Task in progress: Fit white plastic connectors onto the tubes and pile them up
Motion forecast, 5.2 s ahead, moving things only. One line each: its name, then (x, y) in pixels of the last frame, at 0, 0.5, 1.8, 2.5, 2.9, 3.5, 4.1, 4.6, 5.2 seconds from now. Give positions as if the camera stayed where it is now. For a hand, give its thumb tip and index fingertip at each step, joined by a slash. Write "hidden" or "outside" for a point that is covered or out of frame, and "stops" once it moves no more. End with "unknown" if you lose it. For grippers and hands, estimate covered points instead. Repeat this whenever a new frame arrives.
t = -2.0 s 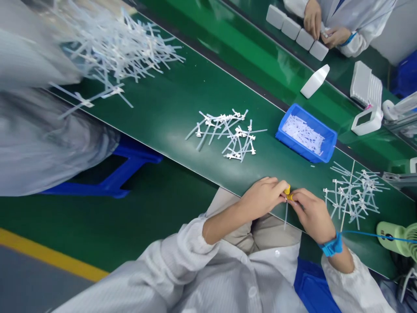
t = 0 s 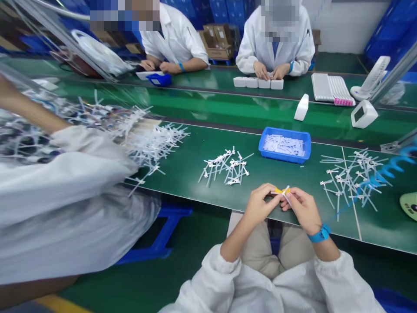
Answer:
white connector with translucent tubes: (283, 193) (279, 192) (283, 195) (282, 198) (318, 199) (356, 184) hidden hidden hidden
white connector with translucent tubes: hidden hidden hidden hidden hidden (239, 161) (268, 182) (275, 185) (280, 191)
short translucent tube: hidden hidden hidden hidden hidden hidden hidden (283, 150) (294, 153)
left hand: (280, 194)/(279, 197) (275, 190)/(274, 194) (280, 196)/(280, 198) (281, 198)/(278, 202) (253, 181)/(254, 175) (243, 163)/(244, 162) (266, 179)/(272, 181) (272, 185)/(277, 187) (278, 192)/(280, 188)
right hand: (285, 193)/(282, 196) (286, 199)/(286, 193) (283, 198)/(283, 194) (282, 200)/(282, 197) (321, 203)/(319, 199) (364, 185)/(364, 182) (288, 148)/(284, 149) (286, 150)/(282, 154) (296, 155)/(293, 155)

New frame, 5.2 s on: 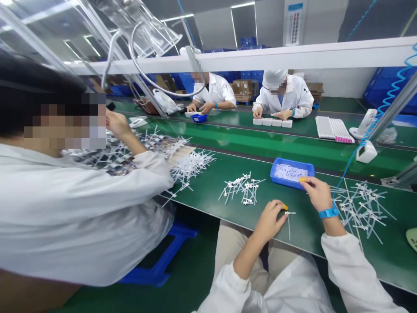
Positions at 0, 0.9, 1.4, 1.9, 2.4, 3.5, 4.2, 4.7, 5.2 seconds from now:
white connector with translucent tubes: (288, 215) (291, 221) (292, 222) (291, 223) (291, 224) (291, 223) (289, 213) (287, 215) (285, 217)
short translucent tube: (300, 181) (298, 213) (294, 221) (293, 220) hidden hidden (292, 210) hidden hidden
left hand: (286, 215)/(288, 211) (290, 224)/(290, 219) (291, 226)/(291, 217) (292, 224)/(290, 218) (293, 224)/(289, 220) (291, 222)/(288, 219) (287, 216)/(287, 208) (285, 215)/(284, 217) (283, 215)/(283, 218)
right hand: (302, 182)/(299, 182) (302, 212)/(299, 213) (294, 221)/(293, 222) (293, 221)/(293, 220) (291, 220)/(291, 222) (291, 220)/(293, 227) (300, 211)/(301, 207) (288, 212)/(286, 216) (287, 216)/(285, 220)

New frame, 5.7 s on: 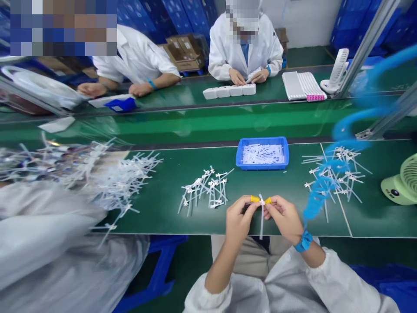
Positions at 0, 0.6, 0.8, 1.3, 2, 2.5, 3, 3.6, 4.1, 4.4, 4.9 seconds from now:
white connector with translucent tubes: hidden hidden hidden (217, 182) (260, 193) (261, 195) (261, 195) (261, 195) (271, 190) (277, 187) (278, 187)
white connector with translucent tubes: hidden hidden hidden hidden hidden hidden (220, 177) (254, 203) (258, 208) (264, 209) (273, 212)
left hand: (258, 200)/(259, 204) (284, 194)/(281, 179) (231, 185)/(231, 175) (221, 184)/(224, 174) (257, 193)/(260, 189) (226, 183)/(229, 179) (221, 179)/(221, 174) (252, 202)/(254, 202) (254, 209)/(259, 206) (263, 210)/(265, 209) (272, 213)/(271, 211)
right hand: (263, 205)/(262, 208) (265, 213)/(261, 214) (261, 214)/(260, 217) (262, 214)/(261, 217) (271, 203)/(269, 194) (269, 204)/(265, 201) (262, 214)/(254, 210) (269, 207)/(262, 203) (273, 193)/(269, 194) (277, 181)/(274, 179) (266, 149)/(263, 149)

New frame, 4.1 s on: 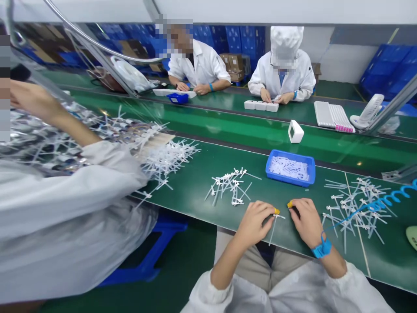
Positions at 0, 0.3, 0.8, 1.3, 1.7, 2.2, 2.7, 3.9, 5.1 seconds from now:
white connector with translucent tubes: (276, 217) (281, 221) (289, 226) stops
short translucent tube: hidden hidden hidden hidden hidden hidden hidden (297, 187) (293, 223)
left hand: (273, 217)/(278, 216) (280, 221)/(282, 220) (289, 227)/(288, 225) (288, 224)/(289, 224) (288, 224)/(289, 223) (288, 223)/(289, 223) (288, 223)/(289, 223) stops
right hand: (292, 208)/(288, 207) (301, 197)/(297, 195) (291, 164)/(288, 164) (292, 163)/(292, 162) (296, 165)/(295, 164) (295, 166)/(294, 166) (295, 167)/(296, 168) (299, 186)/(298, 189) (292, 222)/(292, 224)

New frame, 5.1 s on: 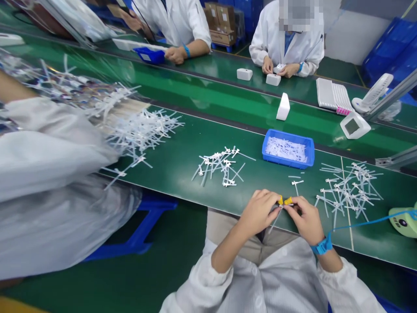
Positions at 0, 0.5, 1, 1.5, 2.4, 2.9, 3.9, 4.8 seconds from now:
white connector with translucent tubes: (281, 208) (283, 209) (282, 208) (282, 209) (282, 208) (284, 203) (302, 232) (319, 209)
left hand: (279, 208)/(281, 204) (279, 208)/(280, 204) (281, 207)/(279, 205) (281, 207)/(279, 206) (283, 207)/(278, 203) (280, 204)/(279, 199) (300, 232)/(300, 239) (316, 212)/(320, 216)
right hand: (286, 204)/(285, 206) (287, 206)/(287, 206) (286, 206)/(287, 204) (284, 206)/(284, 207) (284, 204)/(286, 211) (294, 198)/(292, 195) (303, 237)/(297, 228) (320, 217)/(312, 211)

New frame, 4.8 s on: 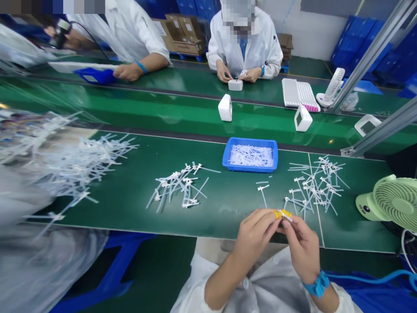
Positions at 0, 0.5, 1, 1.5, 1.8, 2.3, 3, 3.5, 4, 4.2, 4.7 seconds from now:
white connector with translucent tubes: (261, 190) (262, 189) (250, 208) (252, 208) (254, 210) stops
white connector with translucent tubes: (283, 215) (313, 197) hidden hidden hidden hidden hidden hidden hidden hidden hidden
short translucent tube: (263, 183) (263, 183) (263, 183) (259, 180) (255, 202) (255, 207) (255, 209) (254, 209) (254, 208) (254, 208) hidden
left hand: (278, 219)/(283, 222) (261, 197)/(266, 189) (248, 209)/(252, 209) (250, 211)/(250, 205) stops
right hand: (284, 223)/(278, 217) (318, 193)/(313, 194) (280, 193)/(276, 189) (265, 181)/(261, 182) (254, 201)/(255, 199) (255, 209)/(257, 207) (254, 210)/(256, 208) (254, 209)/(255, 211) (253, 211)/(250, 208) (254, 211)/(250, 211) (253, 211)/(253, 216)

